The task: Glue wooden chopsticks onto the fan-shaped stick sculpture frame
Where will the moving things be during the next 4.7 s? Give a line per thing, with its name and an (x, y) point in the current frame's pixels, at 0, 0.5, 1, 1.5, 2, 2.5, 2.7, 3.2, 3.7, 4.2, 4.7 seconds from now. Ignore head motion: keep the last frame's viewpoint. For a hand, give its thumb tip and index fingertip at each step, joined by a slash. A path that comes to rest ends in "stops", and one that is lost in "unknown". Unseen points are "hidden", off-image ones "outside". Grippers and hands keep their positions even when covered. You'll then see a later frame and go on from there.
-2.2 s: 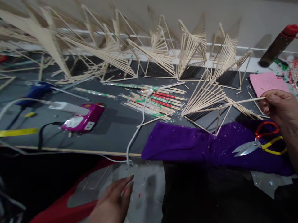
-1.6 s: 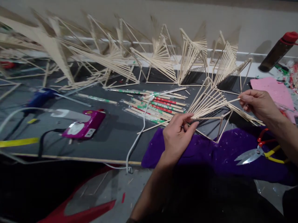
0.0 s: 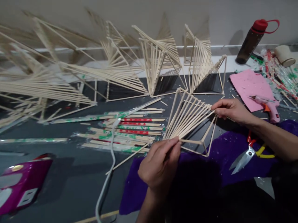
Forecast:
fan-shaped stick sculpture frame: (191, 121) (191, 122) (191, 122) (189, 120) (183, 121) (182, 121) (182, 121) (184, 122) (182, 121) hidden hidden
wooden chopstick: (197, 125) (196, 125) (196, 125) (217, 88) (232, 103) hidden hidden hidden hidden hidden hidden
bunch of bare wooden sticks: (231, 116) (231, 116) (231, 116) (231, 116) (231, 116) (223, 111) (220, 111) (237, 110) (264, 118) stops
left hand: (175, 141)/(179, 139) (175, 142)/(181, 137) (176, 143)/(181, 138) (176, 140)/(176, 136) (165, 140)/(167, 137) (164, 139)/(165, 136) (164, 140)/(164, 137) (164, 139)/(165, 139) (160, 133)/(158, 131) unknown
right hand: (213, 112)/(212, 111) (214, 113)/(214, 112) (213, 113)/(213, 111) (239, 93)/(236, 94) (246, 104)/(243, 105) (226, 118)/(224, 117) (224, 114)/(222, 113) (234, 107)/(231, 109) (257, 99)/(251, 98) (252, 115)/(248, 115) (248, 109)/(245, 107)

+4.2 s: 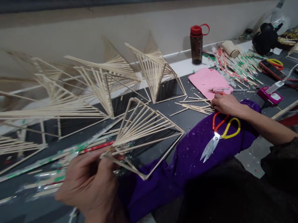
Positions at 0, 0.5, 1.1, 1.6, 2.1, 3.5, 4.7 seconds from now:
fan-shaped stick sculpture frame: hidden hidden (148, 136) (148, 136) (145, 133) (145, 133) (137, 141)
wooden chopstick: hidden hidden hidden (201, 99) (203, 94) (165, 193) (144, 143)
right hand: (215, 106)/(214, 107) (210, 102)/(208, 100) (211, 110)/(211, 110) (207, 107)/(204, 106) (202, 105)/(204, 104) (209, 148)/(200, 148) (177, 126)/(171, 129)

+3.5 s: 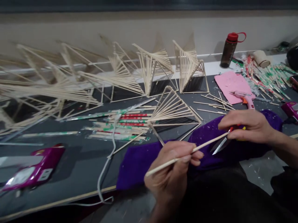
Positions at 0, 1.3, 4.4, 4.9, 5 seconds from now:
fan-shaped stick sculpture frame: (173, 113) (165, 116) (170, 121) stops
wooden chopstick: (189, 154) (178, 122) (172, 126) stops
left hand: (184, 157)/(190, 152) (145, 132)/(143, 123) unknown
right hand: (227, 135)/(219, 133) (197, 115)/(192, 116) (195, 119)/(193, 117) stops

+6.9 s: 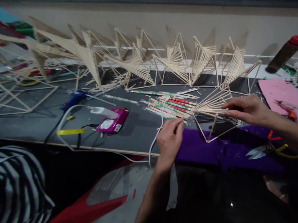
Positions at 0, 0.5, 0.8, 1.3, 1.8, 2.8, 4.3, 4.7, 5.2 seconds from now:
wooden chopstick: hidden hidden (152, 115) (187, 120) (192, 123) (192, 123) hidden hidden hidden
bundle of wrapped chopsticks: (165, 110) (165, 110) (165, 110) (165, 110) (165, 110) (169, 116) (161, 101) (166, 94) (172, 101)
left hand: (181, 123)/(184, 120) (168, 121)/(169, 120) (156, 111)/(153, 110) (188, 118)/(187, 119) (173, 114)/(175, 110) (174, 128)/(182, 123) (160, 103)/(159, 99) (166, 99)/(162, 100) (174, 105)/(171, 104)
right hand: (225, 113)/(222, 110) (238, 122)/(234, 123) (240, 123)/(235, 124) (243, 129)/(239, 130) (243, 129)/(239, 131) (242, 130)/(238, 131) (240, 130)/(237, 131) (238, 130)/(234, 130) (245, 128)/(240, 129)

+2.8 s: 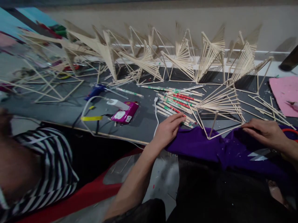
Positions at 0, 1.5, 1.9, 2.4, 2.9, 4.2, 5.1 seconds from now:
bundle of wrapped chopsticks: (173, 111) (167, 96) (173, 89) (179, 96) (181, 110) stops
bunch of bare wooden sticks: (268, 110) (268, 110) (268, 110) (268, 110) (260, 107) (258, 109) (259, 104)
left hand: (178, 123)/(186, 119) (165, 98)/(165, 94) (172, 95)/(167, 95) (178, 101)/(176, 100) (186, 106)/(183, 106) stops
right hand: (245, 130)/(240, 130) (243, 130)/(240, 131) (241, 130)/(237, 130) (248, 128)/(243, 129) (270, 108)/(272, 111) (265, 109)/(264, 109) (274, 111)/(271, 111)

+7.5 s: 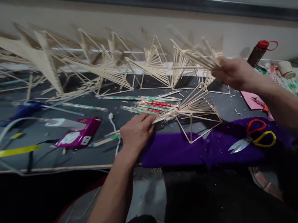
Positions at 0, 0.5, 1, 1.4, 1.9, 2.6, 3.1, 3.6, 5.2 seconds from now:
bundle of wrapped chopsticks: (137, 127) (132, 128) (132, 119) (139, 116) (154, 112) stops
bunch of bare wooden sticks: (203, 57) (162, 102) stops
chopstick pair with plastic wrapper: hidden hidden (167, 91) (208, 81) (195, 109) (219, 145) (237, 147) (253, 133) (214, 156)
left hand: (153, 121)/(157, 117) (148, 119)/(155, 113) (143, 108)/(144, 101) (162, 108)/(158, 102) (173, 97)/(175, 93) (234, 154)/(231, 171) (237, 160)/(229, 179) (180, 202)/(184, 190) (213, 155)/(209, 155)
right hand: (211, 74)/(213, 76) (168, 94)/(171, 95) (198, 72)/(197, 75) (234, 87)/(235, 90) (231, 113)/(230, 116) (237, 174)/(235, 176) (243, 128)/(238, 131) (272, 110)/(268, 114) (246, 157)/(242, 159)

